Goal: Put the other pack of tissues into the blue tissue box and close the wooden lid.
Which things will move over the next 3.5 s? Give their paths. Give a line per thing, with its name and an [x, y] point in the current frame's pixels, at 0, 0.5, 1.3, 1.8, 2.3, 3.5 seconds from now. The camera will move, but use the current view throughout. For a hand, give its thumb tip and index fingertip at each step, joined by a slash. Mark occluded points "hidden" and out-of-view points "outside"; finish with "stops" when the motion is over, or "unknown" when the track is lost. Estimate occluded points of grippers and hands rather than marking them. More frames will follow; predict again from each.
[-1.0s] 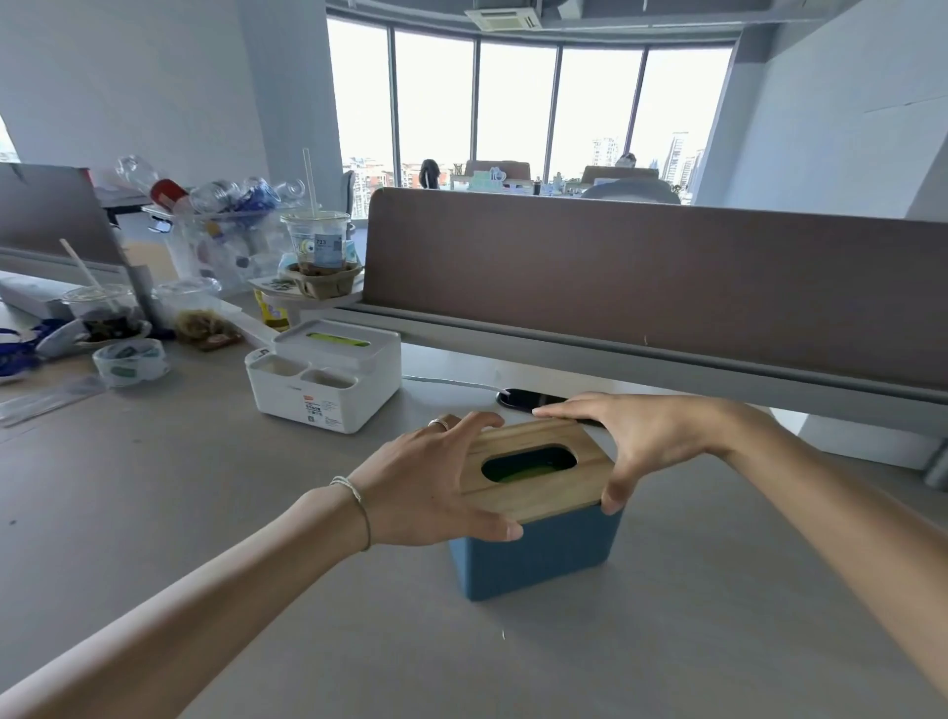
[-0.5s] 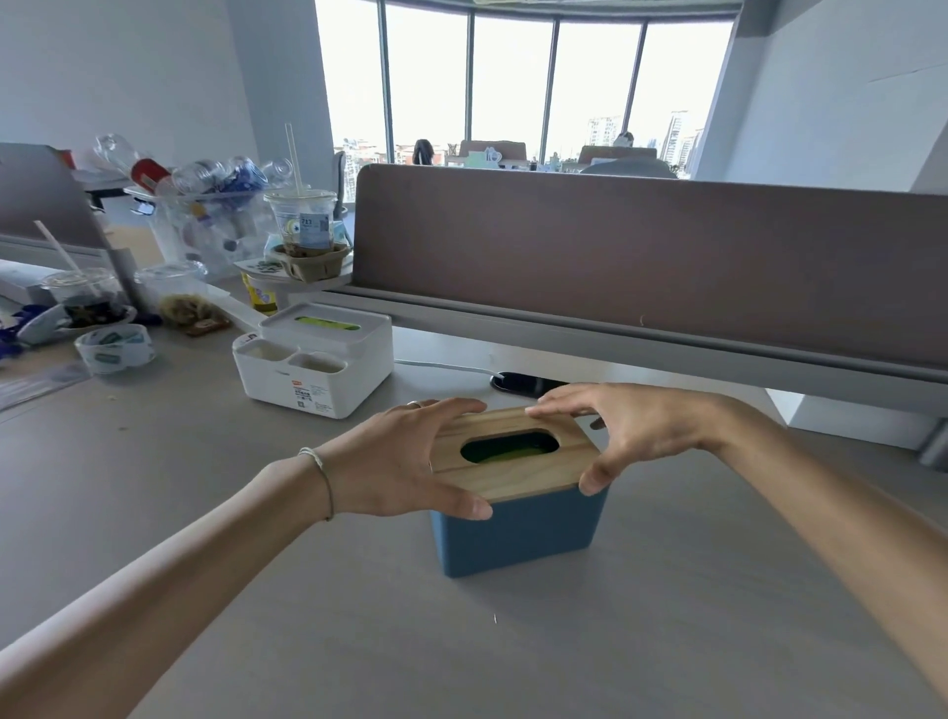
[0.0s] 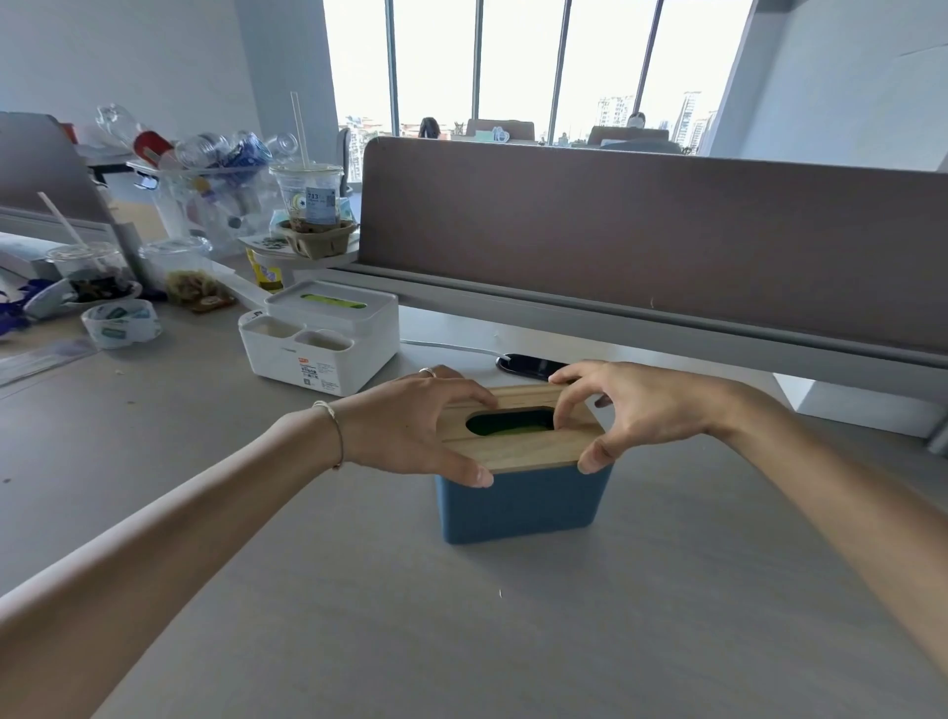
wooden lid with oval slot: [517, 426] [516, 425] [518, 430] [518, 428] [517, 428] [470, 378]
blue tissue box: [520, 494] [521, 491] [516, 498] [517, 496] [515, 497] [481, 441]
left hand: [491, 475]/[503, 397] [488, 472]/[509, 395] [479, 474]/[481, 437] [482, 470]/[482, 429] [479, 471]/[479, 432] [461, 443]/[484, 407]
right hand: [573, 465]/[549, 430] [570, 470]/[553, 433] [562, 482]/[556, 443] [565, 480]/[557, 439] [564, 480]/[554, 438] [492, 409]/[492, 376]

